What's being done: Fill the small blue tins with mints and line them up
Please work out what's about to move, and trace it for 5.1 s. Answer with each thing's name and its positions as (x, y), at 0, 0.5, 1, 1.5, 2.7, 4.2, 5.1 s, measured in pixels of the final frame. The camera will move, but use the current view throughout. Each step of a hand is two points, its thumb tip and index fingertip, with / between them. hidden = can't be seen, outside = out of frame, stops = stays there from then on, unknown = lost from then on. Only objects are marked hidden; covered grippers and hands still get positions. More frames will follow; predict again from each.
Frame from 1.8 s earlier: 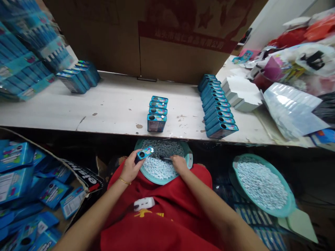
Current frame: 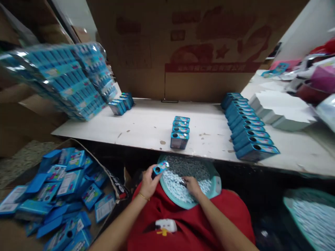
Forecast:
narrow metal scoop: (182, 183) (183, 169) (188, 171) (178, 179) hidden (199, 174) hidden
small blue tin: (160, 169) (170, 170) (169, 170) (159, 168) (165, 173) (164, 167) (179, 141)
left hand: (160, 174)/(158, 166) (169, 175)/(169, 166) (168, 176)/(168, 167) (159, 173)/(157, 165) (163, 178)/(163, 168) (162, 173)/(162, 164) (182, 145)/(170, 126)
right hand: (184, 180)/(179, 180) (198, 173)/(190, 173) (206, 173)/(199, 173) (184, 179)/(180, 177) unknown

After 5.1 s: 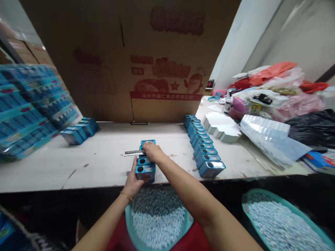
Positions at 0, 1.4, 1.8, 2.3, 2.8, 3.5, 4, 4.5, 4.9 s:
narrow metal scoop: hidden (159, 206) (154, 222) (153, 221) (163, 216) (162, 207) (163, 212) (158, 204) (151, 210)
small blue tin: (145, 173) (182, 131) stops
small blue tin: outside outside outside outside outside outside (116, 237) (126, 219) (141, 216)
left hand: (149, 176)/(137, 155) (37, 204)/(23, 197) outside outside outside outside/(110, 250) (118, 238)/(116, 220) (128, 222)/(126, 209) (142, 220)/(142, 206)

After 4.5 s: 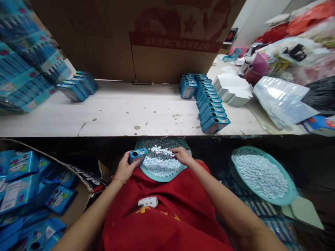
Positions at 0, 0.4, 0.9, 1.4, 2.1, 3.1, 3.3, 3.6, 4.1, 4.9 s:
narrow metal scoop: (162, 151) (158, 152) (172, 154) (160, 155) (156, 150) (158, 150) (155, 151) (168, 151) (157, 161) (154, 151)
small blue tin: (138, 156) (150, 156) (141, 155) (136, 154) (146, 153) (147, 154) (149, 154) (146, 154) (136, 154) (148, 155)
left hand: (139, 160)/(136, 152) (150, 160)/(149, 151) (142, 159)/(138, 152) (138, 158)/(133, 152) (146, 158)/(145, 151) (147, 157)/(146, 150) (149, 159)/(148, 151) (145, 158)/(143, 151) (138, 157)/(133, 151) (148, 159)/(146, 151)
right hand: (175, 155)/(166, 154) (170, 151)/(166, 151) (182, 154)/(178, 155) (170, 157)/(166, 155) (168, 148)/(166, 148) (173, 150)/(168, 152) (166, 150)/(164, 151) (181, 150)/(176, 151) (165, 159)/(160, 159) (167, 149)/(163, 151)

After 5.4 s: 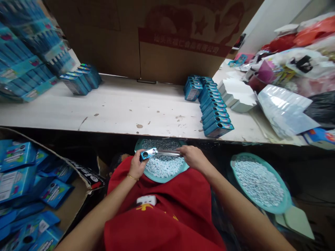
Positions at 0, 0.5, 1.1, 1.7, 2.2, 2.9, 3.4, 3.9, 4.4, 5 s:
narrow metal scoop: (169, 153) (163, 161) (159, 155) (160, 140) (167, 117) (167, 150) (180, 150) (157, 159) (162, 151) (168, 150)
small blue tin: (148, 154) (139, 153) (150, 156) (147, 150) (170, 127) (179, 115) stops
small blue tin: (14, 183) (14, 183) (14, 183) (14, 183) (14, 183) (30, 177) (128, 191) (134, 160) (149, 153) (148, 152)
left hand: (147, 159)/(146, 151) (140, 158)/(137, 150) (147, 161)/(147, 153) (144, 155)/(141, 146) (88, 165)/(78, 159) (44, 187)/(7, 172) (126, 196)/(129, 176) (135, 161)/(131, 153) (151, 157)/(150, 148) (148, 156)/(146, 149)
right hand: (185, 153)/(175, 150) (168, 160)/(163, 160) (168, 157)/(165, 158) (166, 153)/(165, 142) (175, 129)/(174, 119) (173, 157)/(173, 152) (186, 155)/(183, 153) (165, 161)/(161, 159) (176, 153)/(169, 154) (181, 151)/(174, 150)

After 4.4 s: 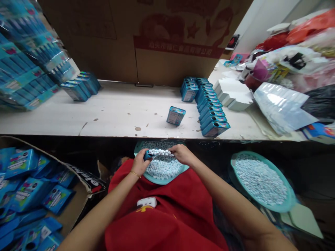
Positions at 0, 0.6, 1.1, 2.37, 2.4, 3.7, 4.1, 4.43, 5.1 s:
narrow metal scoop: (161, 152) (167, 151) (158, 162) (158, 163) (158, 163) (163, 156) (173, 153) (158, 162) (156, 156)
small blue tin: (148, 155) (147, 154) (138, 152) (139, 153) (138, 153) (151, 156) (147, 154) (140, 154) (150, 157)
left hand: (150, 158)/(149, 150) (147, 158)/(145, 151) (141, 156)/(136, 150) (141, 157)/(136, 151) (140, 157)/(136, 151) (149, 160)/(149, 152) (145, 158)/(145, 150) (141, 157)/(138, 150) (148, 160)/(148, 152)
right hand: (174, 153)/(167, 155) (179, 151)/(173, 151) (167, 163)/(163, 161) (163, 165)/(157, 163) (163, 166)/(158, 163) (176, 157)/(167, 155) (181, 155)/(175, 152) (162, 164)/(157, 162) (167, 156)/(164, 158)

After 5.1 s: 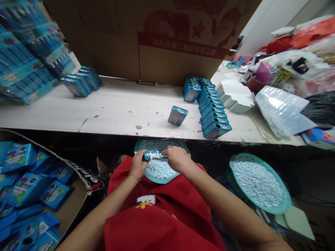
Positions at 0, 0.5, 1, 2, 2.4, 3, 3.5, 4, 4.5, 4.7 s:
narrow metal scoop: (157, 155) (166, 157) (162, 157) (138, 154) (171, 113) (159, 163) (162, 160) (162, 157) (161, 151) (159, 152)
small blue tin: (150, 155) (142, 156) (140, 154) (137, 149) (171, 124) (173, 120) stops
small blue tin: (28, 190) (28, 190) (28, 190) (28, 190) (13, 196) (68, 184) (120, 198) (136, 160) (149, 154) (149, 155)
left hand: (148, 159)/(148, 151) (140, 160)/(140, 153) (141, 158)/(138, 151) (141, 161)/(139, 146) (43, 181)/(21, 174) (64, 191)/(50, 169) (118, 209)/(126, 186) (138, 165)/(135, 156) (150, 158)/(150, 150) (150, 159)/(151, 151)
right hand: (168, 155)/(165, 158) (177, 159)/(171, 158) (174, 160)/(167, 159) (151, 157)/(144, 148) (178, 121)/(176, 116) (167, 165)/(164, 165) (168, 161)/(164, 163) (172, 161)/(165, 160) (173, 151)/(168, 152) (169, 150)/(166, 150)

